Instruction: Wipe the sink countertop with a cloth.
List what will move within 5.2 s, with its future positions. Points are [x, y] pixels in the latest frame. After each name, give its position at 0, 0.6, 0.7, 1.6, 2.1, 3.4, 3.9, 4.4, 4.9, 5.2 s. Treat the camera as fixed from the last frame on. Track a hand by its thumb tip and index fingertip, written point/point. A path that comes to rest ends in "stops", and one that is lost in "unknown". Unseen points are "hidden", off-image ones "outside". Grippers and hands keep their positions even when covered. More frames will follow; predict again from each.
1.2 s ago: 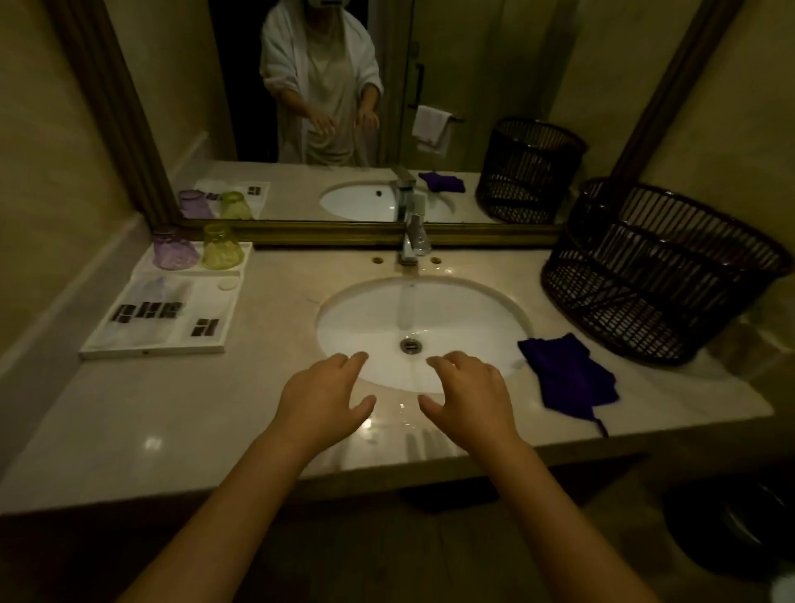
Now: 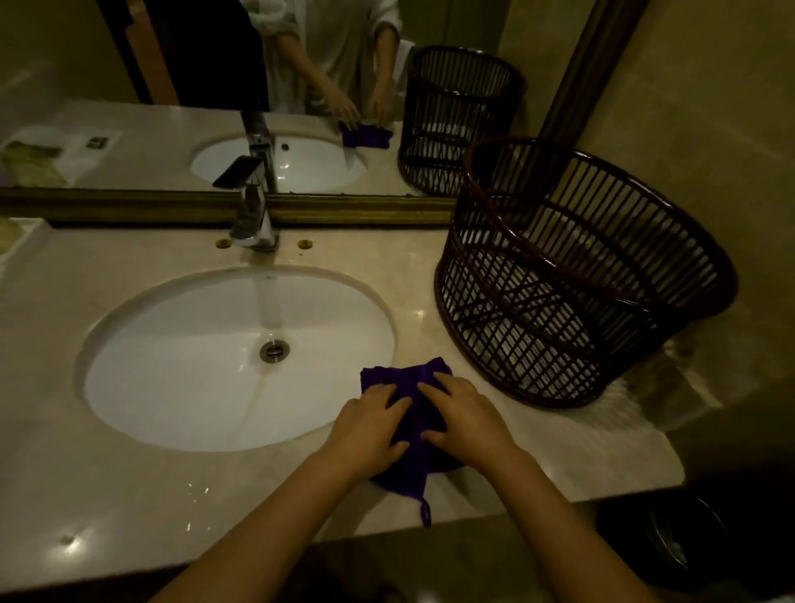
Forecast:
purple cleaning cloth: [411, 425] [420, 424] [420, 430] [248, 493] [197, 520] [31, 513] [21, 541] outside outside outside
left hand: [410, 436]/[410, 386] [409, 434]/[408, 410] [406, 437]/[406, 420] [237, 506]/[244, 471] [181, 536]/[179, 471] outside outside outside outside outside
right hand: [419, 430]/[419, 375] [424, 430]/[414, 395] [424, 427]/[412, 406] [252, 524]/[260, 456] [236, 485]/[260, 434] [25, 495]/[57, 441] [32, 530]/[67, 472] outside outside outside

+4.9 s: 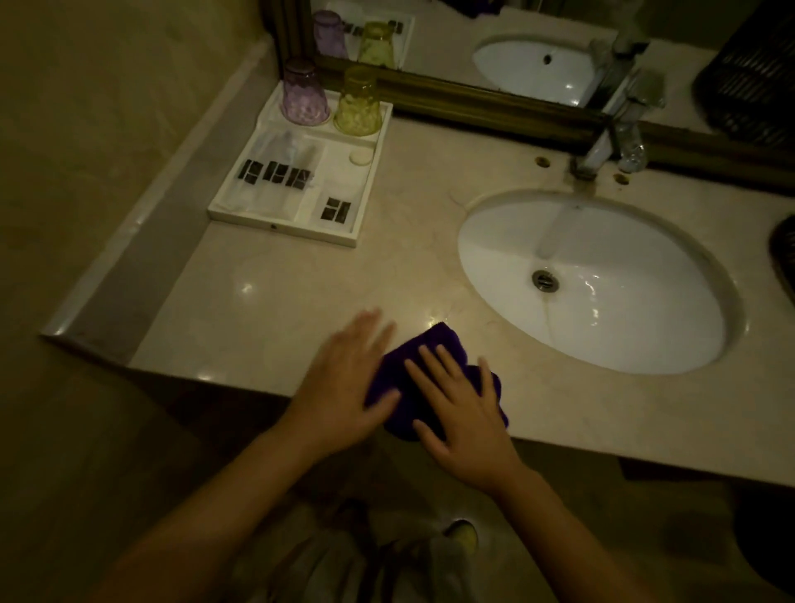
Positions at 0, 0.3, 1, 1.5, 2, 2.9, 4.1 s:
purple cleaning cloth: [432, 382] [428, 387] [431, 407] [444, 462] [582, 455] outside outside
left hand: [399, 388]/[391, 318] [428, 416]/[425, 355] [400, 458]/[423, 428] [420, 456]/[441, 432] [563, 421]/[576, 409] outside outside
right hand: [411, 417]/[411, 360] [441, 431]/[435, 375] [448, 458]/[444, 423] [462, 463]/[450, 436] [622, 450]/[612, 426] outside outside

